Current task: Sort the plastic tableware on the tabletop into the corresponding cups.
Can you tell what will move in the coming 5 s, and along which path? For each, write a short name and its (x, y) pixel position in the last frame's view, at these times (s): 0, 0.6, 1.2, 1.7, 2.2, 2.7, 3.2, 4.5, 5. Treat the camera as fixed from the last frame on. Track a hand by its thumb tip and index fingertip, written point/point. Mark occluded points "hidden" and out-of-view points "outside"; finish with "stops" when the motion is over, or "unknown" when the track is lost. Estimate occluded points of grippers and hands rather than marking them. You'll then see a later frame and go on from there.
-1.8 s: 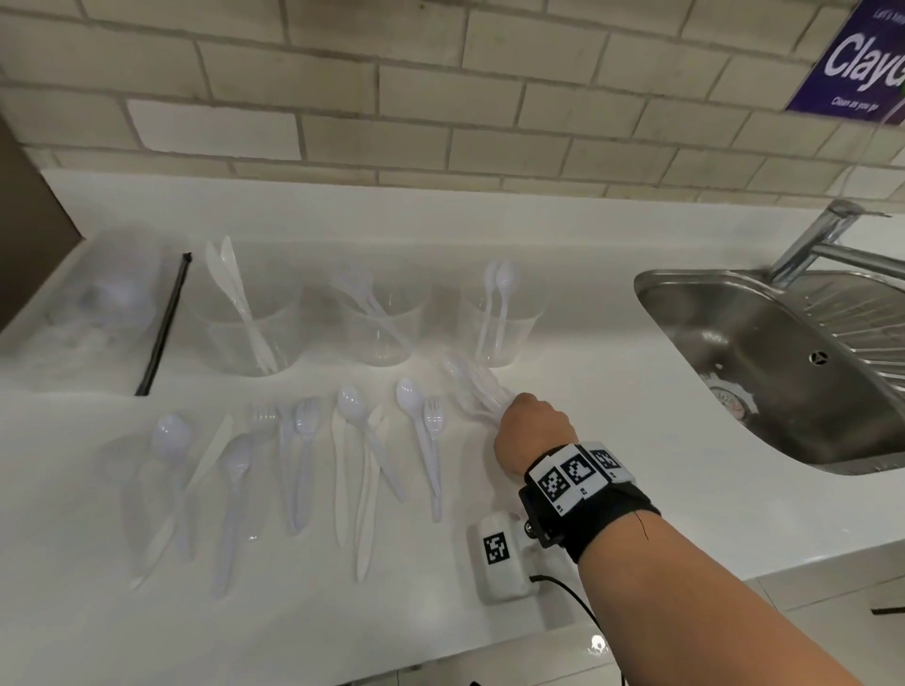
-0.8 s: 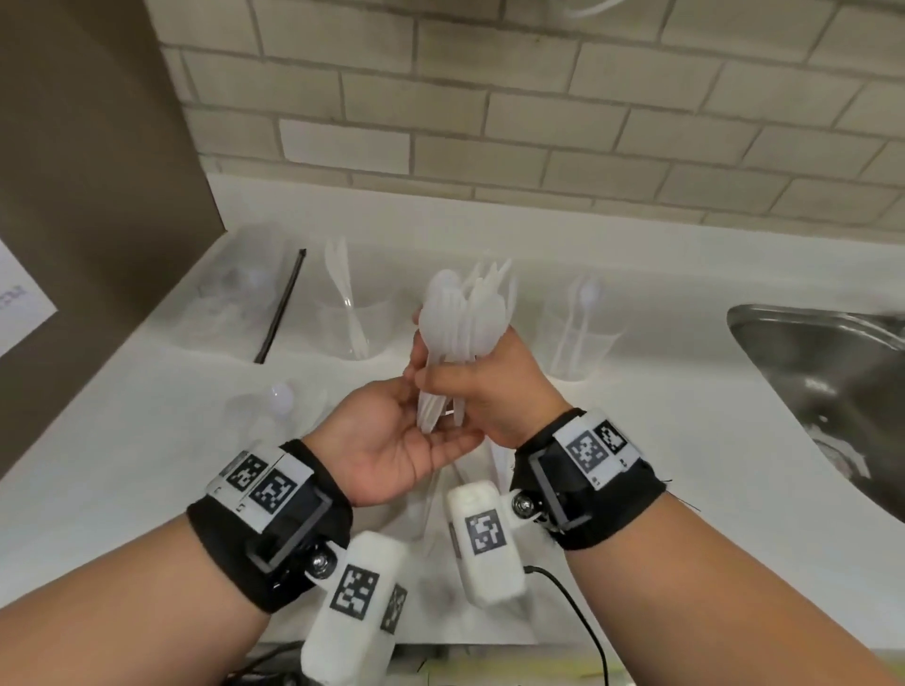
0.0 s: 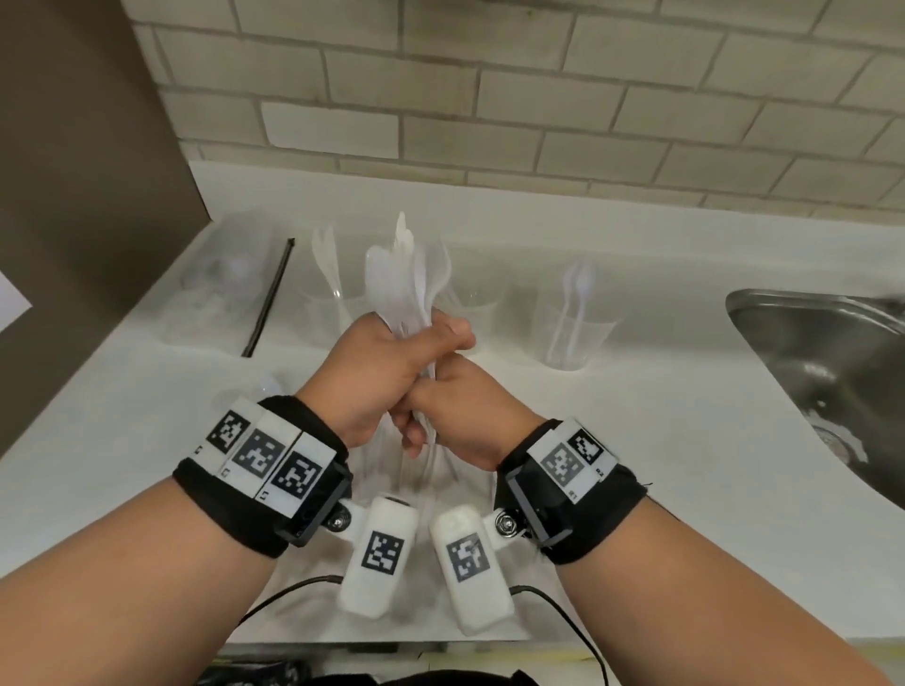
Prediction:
bunch of white plastic cutlery: (410, 318) (389, 353) (398, 358) (393, 365) (376, 366) (305, 351) (302, 343) (395, 370) (394, 348)
white plastic knives: hidden hidden hidden (443, 329) (455, 337) (382, 181) (336, 281) stops
white plastic forks: hidden hidden hidden hidden hidden hidden hidden (441, 274) (420, 316)
left hand: (458, 312)/(465, 338) (418, 343)/(412, 347) (430, 353)/(439, 346) (411, 340)/(427, 385) (398, 349)/(413, 359) (340, 341)/(338, 359) (333, 329)/(338, 351) (424, 353)/(433, 371) (428, 339)/(432, 339)
right hand: (394, 404)/(384, 392) (439, 270)/(441, 295) (441, 287)/(441, 305) (447, 293)/(444, 302) (457, 297)/(451, 301) (360, 180)/(362, 166) (340, 220)/(347, 211) (471, 209)/(471, 219) (390, 314)/(411, 320)

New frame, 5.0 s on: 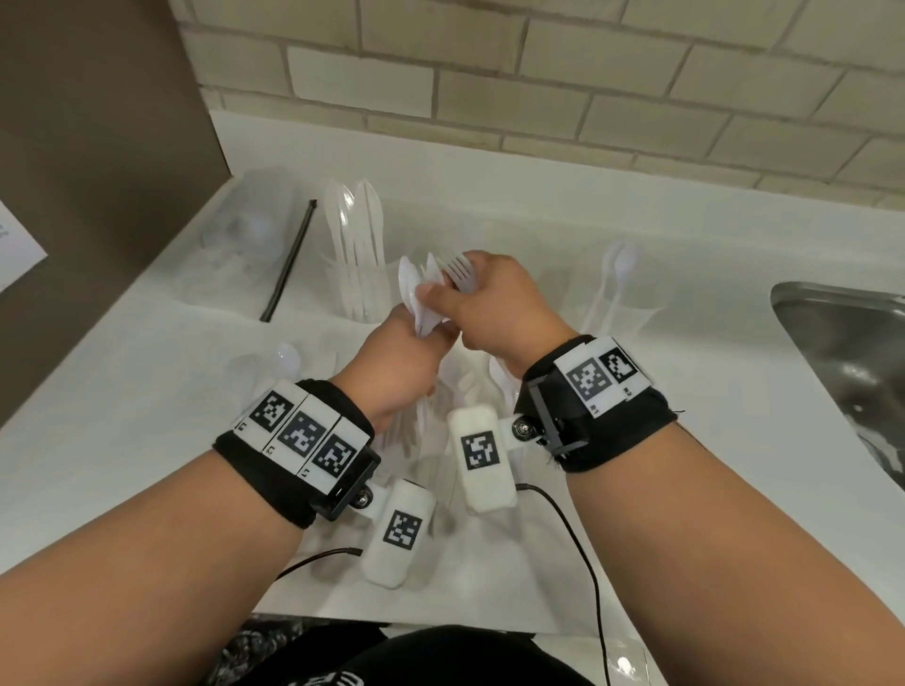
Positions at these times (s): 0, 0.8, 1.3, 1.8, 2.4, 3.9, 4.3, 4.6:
bunch of white plastic cutlery: (421, 322) (409, 344) (429, 329) (513, 325) (640, 271) (623, 299) stops
bunch of white plastic cutlery: hidden hidden hidden hidden (469, 425) (454, 385) (450, 365) (443, 376)
white plastic forks: (452, 290) (517, 187) (504, 273) stops
left hand: (458, 315)/(462, 315) (444, 319)/(431, 350) (447, 335)/(446, 330) (522, 357)/(504, 354) (393, 358)/(407, 345) (454, 359)/(464, 411) (415, 316)/(413, 314) (421, 310)/(444, 324)
right hand: (419, 285)/(441, 294) (518, 169)/(512, 146) (483, 199)/(481, 199) (523, 276)/(508, 280) (703, 187)/(687, 181) (458, 420)/(478, 387) (479, 393)/(477, 381) (453, 402)/(459, 384)

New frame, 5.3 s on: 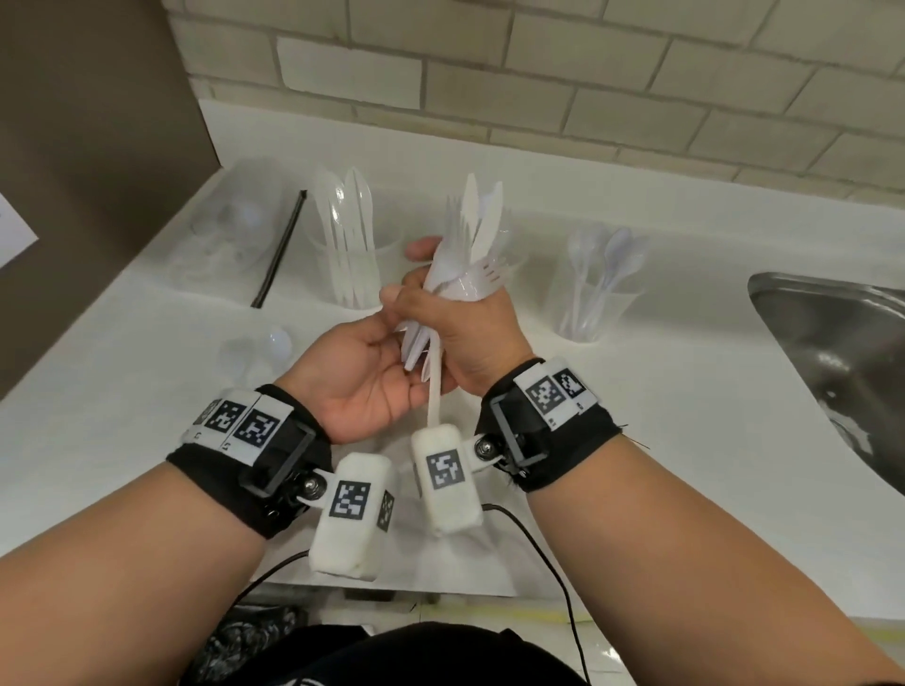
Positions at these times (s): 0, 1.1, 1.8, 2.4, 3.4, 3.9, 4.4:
bunch of white plastic cutlery: (455, 276) (477, 276) (444, 316) (451, 311) (409, 310) (395, 299) (365, 278)
pair of white plastic knives: hidden hidden hidden hidden (418, 301) (447, 250) (427, 208)
left hand: (408, 302)/(457, 312) (388, 491)/(404, 481) (399, 342)/(414, 339) (444, 244)/(400, 198) (426, 273)/(436, 290) (417, 283)/(397, 275) (388, 285)/(374, 285)
right hand: (389, 294)/(408, 260) (430, 291)/(437, 284) (414, 352)/(419, 350) (398, 334)/(408, 331) (424, 253)/(426, 261) (402, 257)/(419, 268) (438, 172)/(439, 178)

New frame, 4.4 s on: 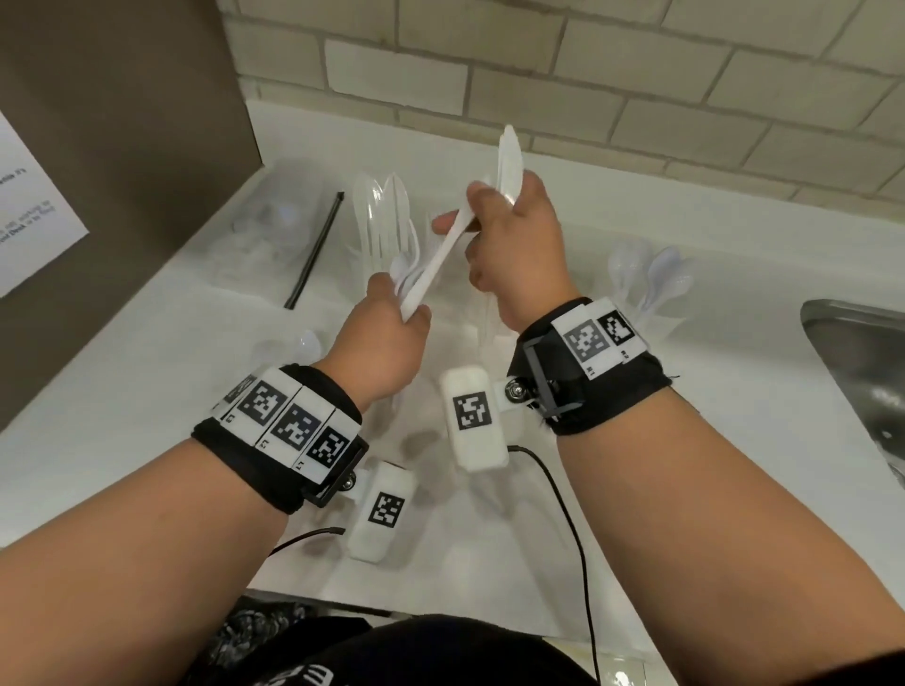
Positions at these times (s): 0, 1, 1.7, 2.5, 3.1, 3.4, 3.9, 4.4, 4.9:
bunch of white plastic cutlery: (400, 290) (356, 285) (456, 299) (442, 290) (620, 243) (665, 271) hidden hidden hidden
bunch of white plastic cutlery: (323, 398) (323, 398) (323, 398) (323, 398) (323, 398) (323, 398) (323, 398) (324, 396) (380, 369)
pair of white plastic knives: (467, 219) (412, 240) stops
white plastic forks: hidden hidden (483, 308) (521, 244) (513, 269) stops
left hand: (422, 296)/(407, 295) (370, 278)/(367, 278) (477, 287)/(494, 300) (438, 286)/(460, 281) (523, 315)/(488, 291) (463, 328)/(461, 302) (286, 367)/(269, 337) (311, 403)/(313, 395) (348, 393)/(358, 375)
right hand: (483, 185)/(484, 191) (390, 146)/(399, 149) (493, 269)/(483, 263) (519, 215)/(538, 203) (674, 189)/(661, 168) (717, 223)/(695, 209) (396, 355)/(418, 366) (309, 428)/(360, 407) (416, 385)/(417, 360)

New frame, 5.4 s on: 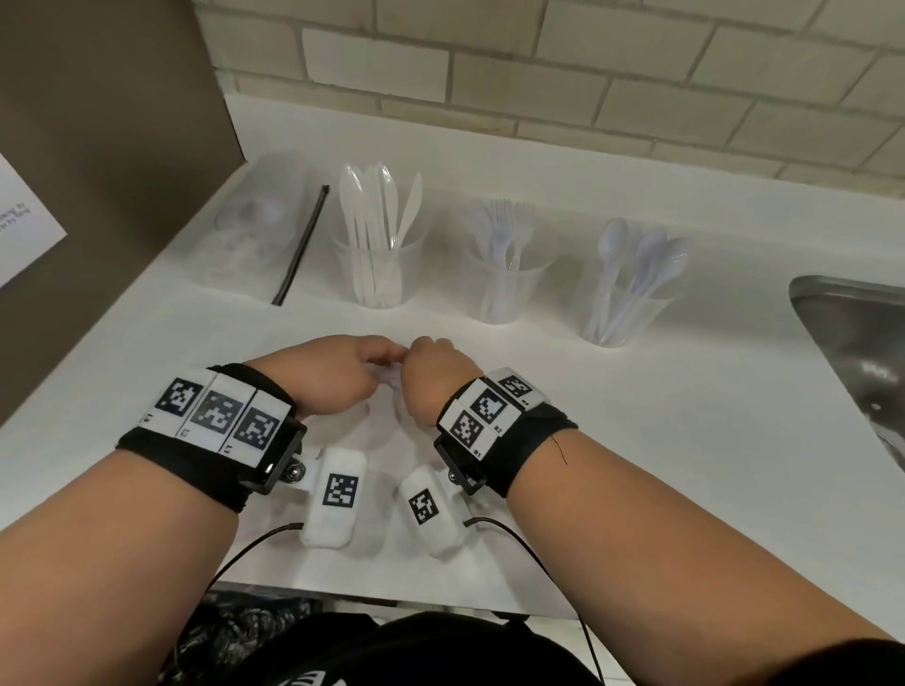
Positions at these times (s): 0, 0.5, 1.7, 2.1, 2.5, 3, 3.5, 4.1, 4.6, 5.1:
bunch of white plastic cutlery: (389, 376) (453, 244) (367, 298) (369, 309) (364, 312) (336, 298) (360, 307) (407, 306) (422, 313) (401, 312)
white plastic knife: hidden hidden hidden hidden (383, 245) (407, 178) (405, 226) stops
left hand: (371, 385)/(414, 352) (391, 298)/(444, 327) (390, 260)/(417, 281) (397, 286)/(393, 298) (383, 289)/(373, 308) (351, 283)/(365, 298) (380, 289)/(403, 299) (423, 309)/(418, 303) (446, 315)/(425, 279) (444, 289)/(424, 314)
right hand: (418, 387)/(421, 361) (400, 253)/(408, 230) (363, 348)/(378, 333) (365, 260)/(385, 260) (406, 185)/(409, 204) (421, 109)/(423, 121) (391, 259)/(363, 232) (521, 126)/(513, 117) (430, 243)/(435, 258) (584, 96)/(586, 84)

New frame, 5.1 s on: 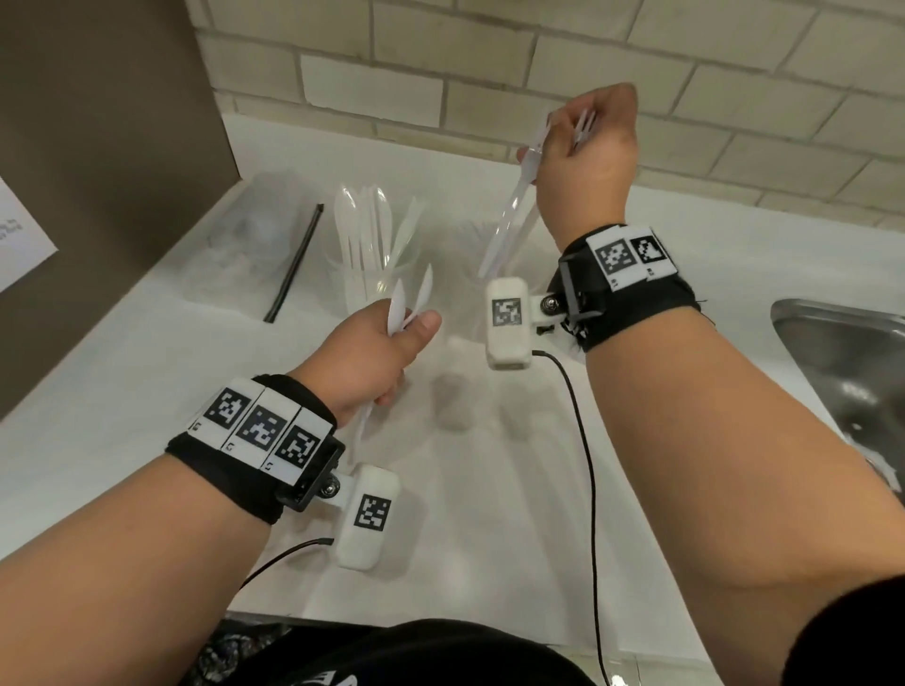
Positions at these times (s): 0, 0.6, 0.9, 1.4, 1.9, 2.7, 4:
bunch of white plastic cutlery: (393, 332) (404, 347) (407, 353) (408, 361) (386, 318) (378, 312) (531, 354)
white plastic fork: (516, 205) (469, 315) (461, 348) (461, 348) (472, 332) (492, 304) (494, 272)
left hand: (436, 310)/(416, 335) (433, 343)/(438, 327) (429, 348)/(436, 338) (422, 347)/(436, 338) (389, 293)/(403, 299) (400, 296)/(398, 292) (570, 358)/(554, 366)
right hand: (574, 128)/(575, 118) (570, 205)/(568, 186) (528, 197)/(533, 193) (467, 363)/(481, 356) (478, 355)/(474, 351) (480, 281)/(488, 297) (578, 312)/(551, 274)

